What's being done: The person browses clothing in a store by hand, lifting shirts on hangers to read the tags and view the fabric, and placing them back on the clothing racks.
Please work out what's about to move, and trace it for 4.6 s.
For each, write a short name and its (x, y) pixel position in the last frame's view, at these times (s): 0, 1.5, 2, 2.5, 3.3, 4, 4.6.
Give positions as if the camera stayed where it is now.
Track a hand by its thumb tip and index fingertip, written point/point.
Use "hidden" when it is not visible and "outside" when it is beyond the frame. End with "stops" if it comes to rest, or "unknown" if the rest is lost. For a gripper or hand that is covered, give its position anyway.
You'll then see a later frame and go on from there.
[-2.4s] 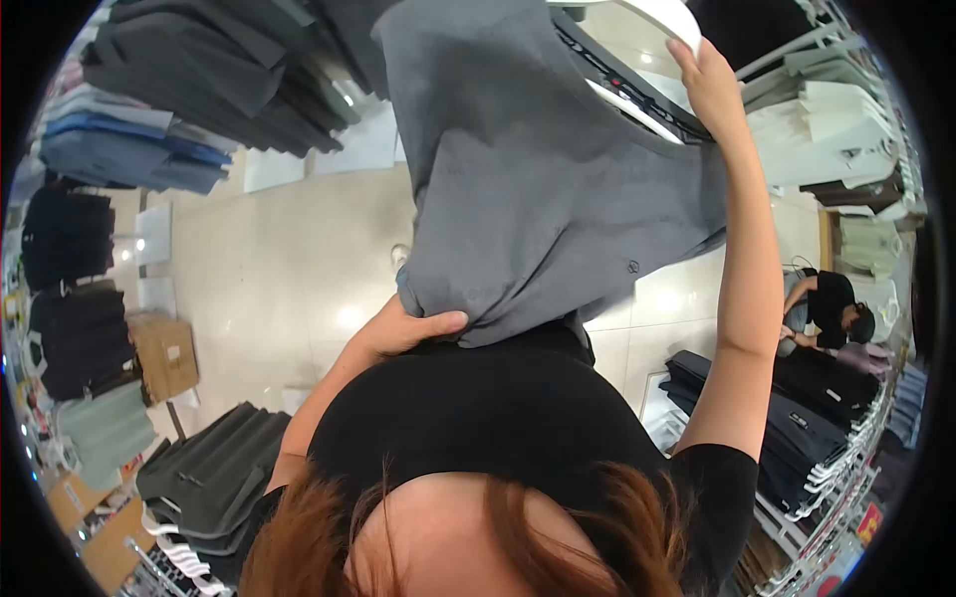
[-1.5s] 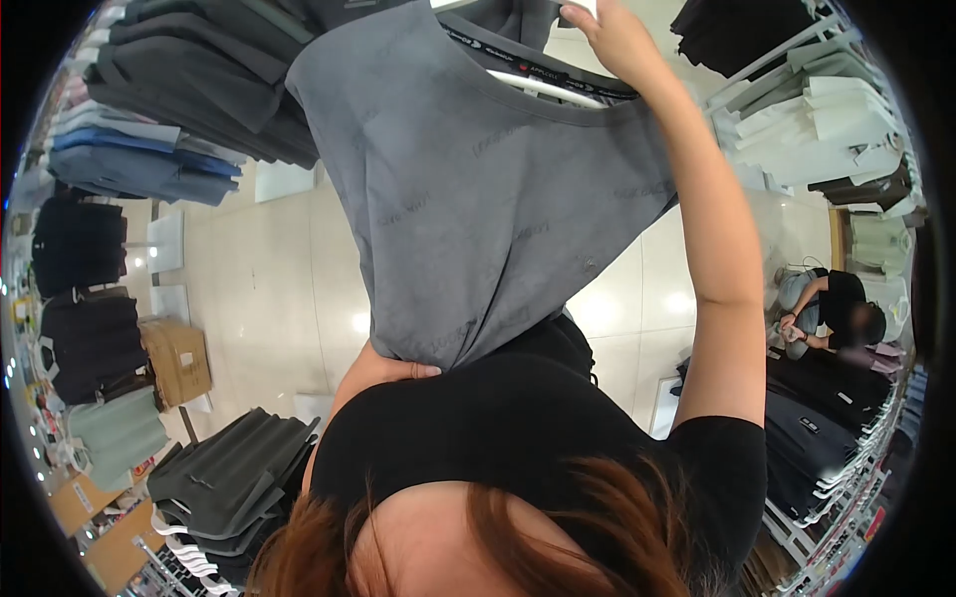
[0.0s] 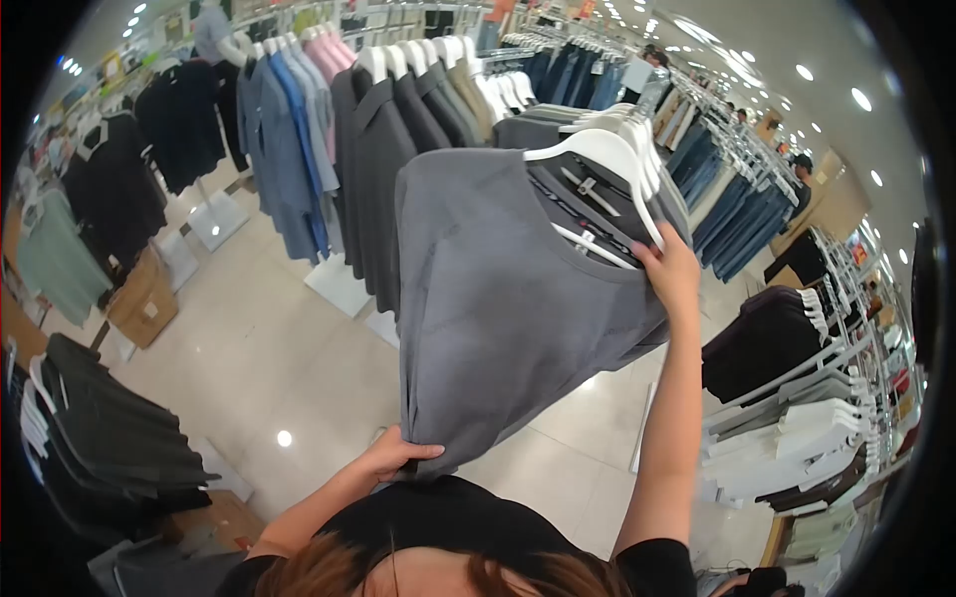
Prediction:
gray T-shirt on white hanger: (508, 313) (461, 406) (417, 426) (389, 426) (376, 434) (378, 429) (414, 400)
left hand: (443, 449)/(440, 426) (315, 453)/(314, 450) (281, 430)/(284, 425) (263, 427)/(269, 433) (258, 420)/(258, 417) (239, 402)/(237, 404) (229, 420)/(235, 414)
right hand: (639, 247)/(655, 228) (458, 553)/(467, 549) (480, 577)/(487, 571) (456, 586)/(457, 578) outside/(457, 589) outside outside

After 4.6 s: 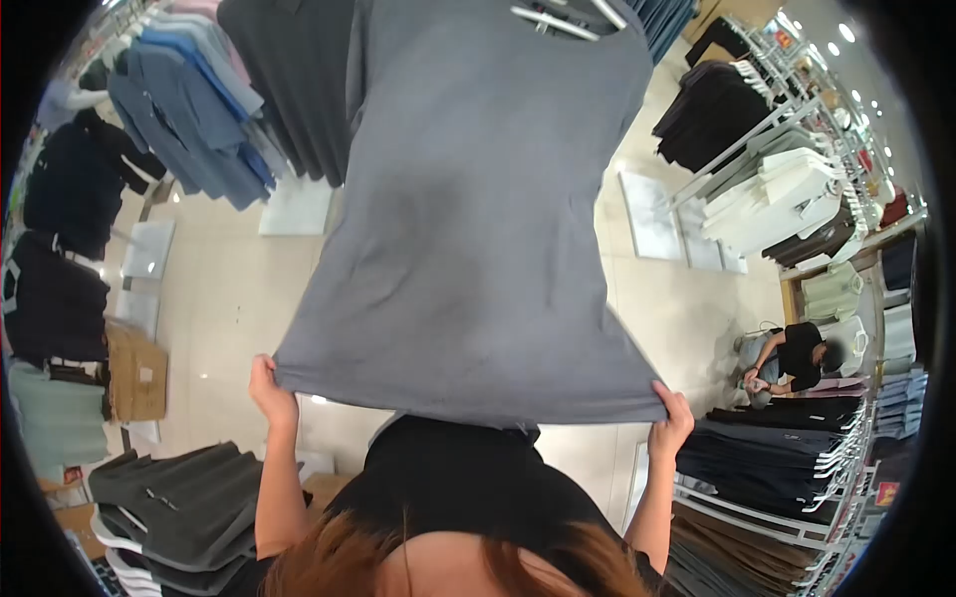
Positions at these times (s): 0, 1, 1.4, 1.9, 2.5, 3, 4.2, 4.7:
gray T-shirt on white hanger: (478, 201) (503, 127) (531, 70) (550, 68) (588, 59) (536, 67) (523, 80) (483, 105)
left hand: (287, 376)/(290, 363) (391, 228)/(397, 199) outside outside (423, 58)/(420, 42) outside outside (567, 166)/(568, 164)
right hand: (660, 411)/(655, 386) (635, 204)/(635, 186) (623, 27)/(622, 8) (617, 21)/outside (655, 16)/outside (600, 16)/outside outside (633, 180)/(630, 183)

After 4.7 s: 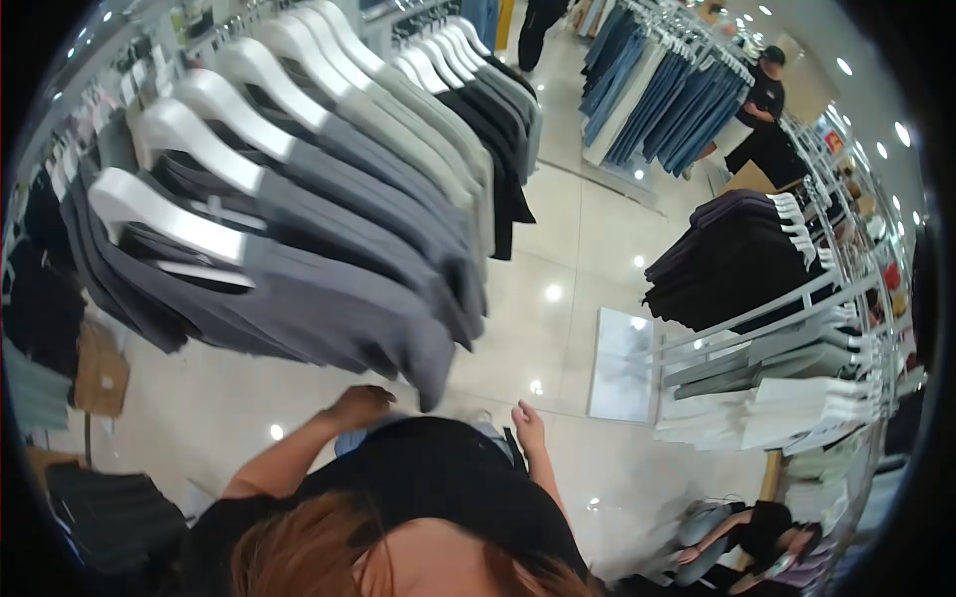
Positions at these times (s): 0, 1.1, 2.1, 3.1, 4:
pair of gray-green T-shirts on white hangers: hidden (522, 99) (522, 99) (522, 99) (501, 104)
black T-shirt with purple and red graphic: hidden (509, 83) (509, 83) (509, 83) (480, 44)
left hand: (383, 406)/(393, 399) (552, 145)/(556, 131) (470, 94)/(447, 76) (493, 62)/(478, 48) (501, 50)/(497, 40)
right hand: (518, 408)/(523, 403) (593, 230)/(588, 230) (578, 158)/(576, 161) (432, 28)/(410, 23) (428, 66)/(413, 70)

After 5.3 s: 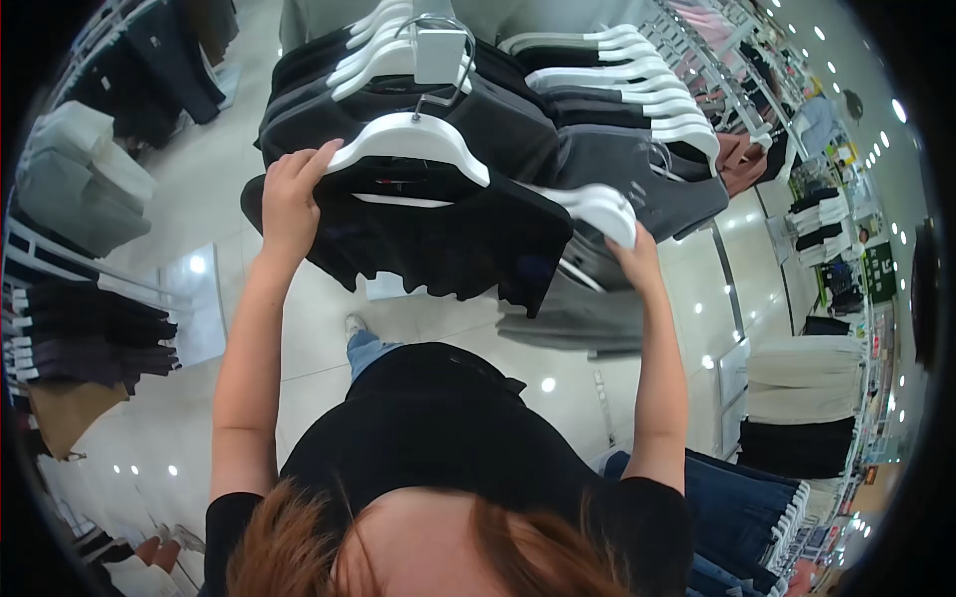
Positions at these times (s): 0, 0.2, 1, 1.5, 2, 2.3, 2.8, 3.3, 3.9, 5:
pair of gray-green T-shirts on white hangers: (583, 298) (595, 336) (479, 308) (436, 287) (467, 289) (474, 300) (286, 287) (182, 256) (156, 130) outside
black T-shirt with purple and red graphic: (418, 236) (419, 238) (426, 204) (391, 194) stops
left hand: (310, 179)/(338, 142) (319, 182)/(340, 140) (331, 164)/(346, 123) (341, 126)/(342, 72) (333, 150)/(315, 83) (318, 173)/(286, 120) (351, 252)/(348, 247) (138, 221)/(134, 201) (135, 83)/(141, 57) outside
right hand: (607, 238)/(617, 219) (638, 285)/(644, 263) (595, 268)/(580, 242) (560, 242)/(548, 223) (599, 256)/(585, 226) (594, 262)/(583, 232) (339, 286)/(340, 254) (382, 128)/(302, 97) outside outside

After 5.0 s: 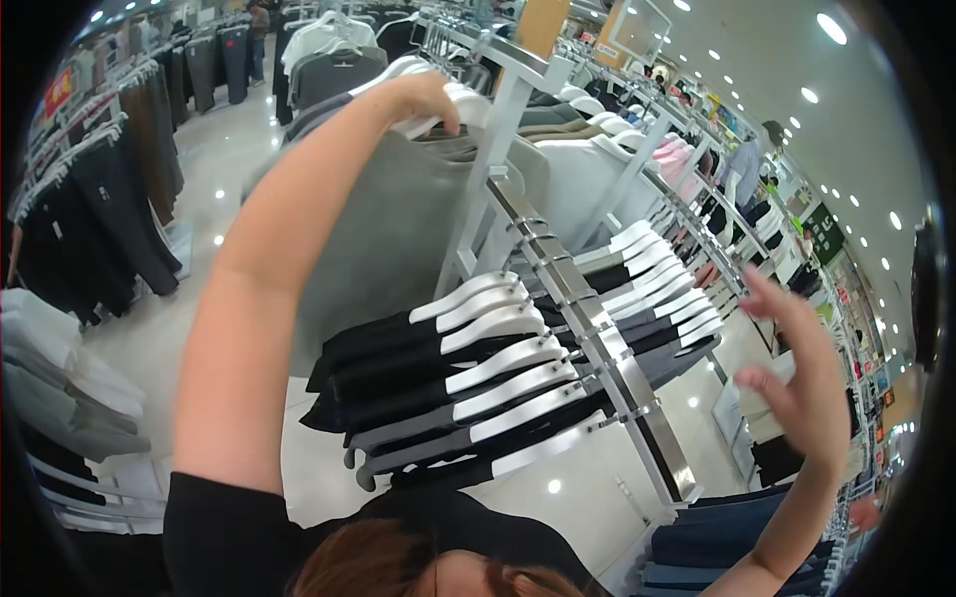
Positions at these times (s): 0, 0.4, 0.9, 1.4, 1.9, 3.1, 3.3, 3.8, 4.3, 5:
pair of gray-green T-shirts on white hangers: (381, 231) (409, 267) hidden hidden hidden hidden hidden hidden hidden hidden
black T-shirt with purple and red graphic: (456, 475) (456, 475) (507, 461) (500, 472) (510, 473) (711, 455) (711, 454) (653, 397) (756, 439) (708, 493)
bunch of dark gray T-shirts with gold logo: (415, 443) (415, 443) (415, 443) (415, 443) (415, 443) (497, 456) (496, 471) (496, 490) (476, 451) (476, 451)
left hand: (443, 132)/(449, 109) (423, 204)/(418, 142) (459, 481)/(471, 456) (430, 501)/(427, 487) (438, 497)/(440, 492) (478, 455)/(498, 431) (484, 478)/(504, 453) (497, 506)/(513, 481) (690, 463)/(683, 416) (700, 543)/(697, 520)
right hand: (730, 386)/(758, 272) (707, 503)/(738, 432) (602, 432)/(608, 406) (620, 432)/(621, 416) (614, 442)/(619, 419) (799, 448)/(807, 440) (790, 423)/(798, 410) (735, 366)/(742, 346) (849, 426)/(851, 410) (803, 464)/(805, 460)

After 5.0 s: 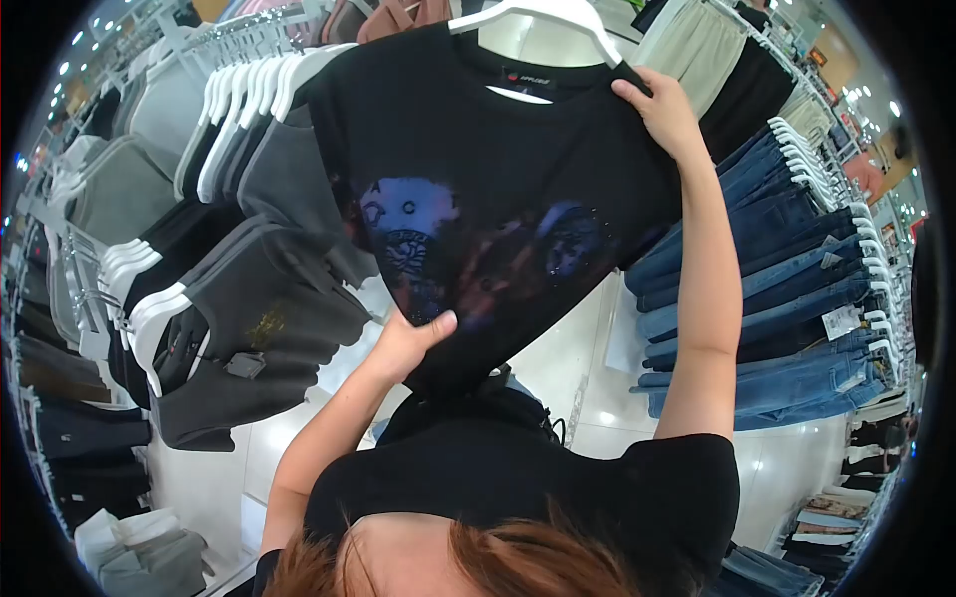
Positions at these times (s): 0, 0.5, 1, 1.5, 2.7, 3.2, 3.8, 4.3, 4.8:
black T-shirt with purple and red graphic: (485, 224) (557, 262) (596, 245) (465, 165) (149, 419) (162, 418) hidden hidden hidden
black T-shirt with blue lettered print and white tag: hidden hidden hidden hidden (125, 378) (126, 374) (144, 183) (368, 150) (569, 165)
bunch of dark gray T-shirts with gold logo: (254, 336) (254, 336) (254, 336) (257, 347) (260, 390) (271, 400) (263, 359) (257, 324) (244, 322)
left hand: (455, 319)/(443, 280) (516, 394)/(515, 394) (505, 395)/(506, 388) (218, 300)/(192, 261) (169, 372)/(129, 341) (171, 368)/(138, 338) (153, 357)/(126, 316) (149, 348)/(133, 329) (149, 354)/(124, 333)
right hand: (617, 80)/(630, 75) (612, 173)/(604, 178) (595, 177)/(588, 187) (594, 29)/(617, 29) (163, 245)/(167, 243) (149, 248)/(149, 242) (258, 5)/(271, 8) outside outside/(757, 8)

